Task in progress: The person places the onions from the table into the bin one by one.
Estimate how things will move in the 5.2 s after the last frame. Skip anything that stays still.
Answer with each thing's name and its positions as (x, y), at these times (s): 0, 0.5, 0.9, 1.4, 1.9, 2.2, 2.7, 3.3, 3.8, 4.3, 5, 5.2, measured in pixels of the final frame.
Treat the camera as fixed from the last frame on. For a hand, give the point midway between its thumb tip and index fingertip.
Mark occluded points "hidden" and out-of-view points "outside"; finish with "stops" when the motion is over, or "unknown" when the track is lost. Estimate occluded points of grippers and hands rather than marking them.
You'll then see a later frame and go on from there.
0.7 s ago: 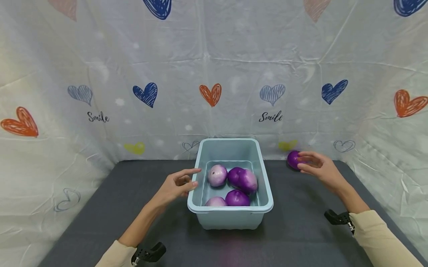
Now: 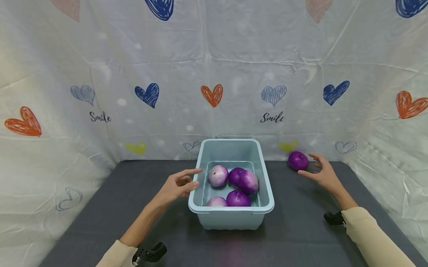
purple onion: (298, 161) (298, 161) (299, 161) (300, 161) (301, 161) (302, 161) (305, 161) (295, 160) (290, 161) (288, 161) (261, 160) (260, 158)
right hand: (289, 161) (287, 157) (282, 157) (281, 157) (282, 158) (283, 157) (287, 157) (284, 156) (279, 157) (270, 155) (249, 154) (247, 152)

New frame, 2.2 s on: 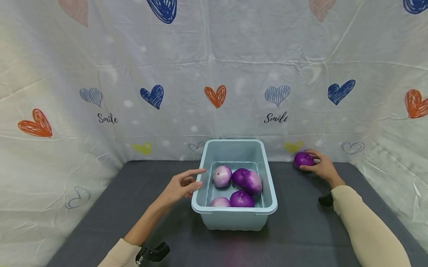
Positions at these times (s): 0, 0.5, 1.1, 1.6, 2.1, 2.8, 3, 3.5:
purple onion: (304, 161) (308, 161) (300, 160) (294, 160) (286, 159) (262, 158) (260, 156) (253, 147)
right hand: (287, 158) (292, 158) (288, 157) (283, 157) (274, 155) (253, 154) (250, 152) (243, 144)

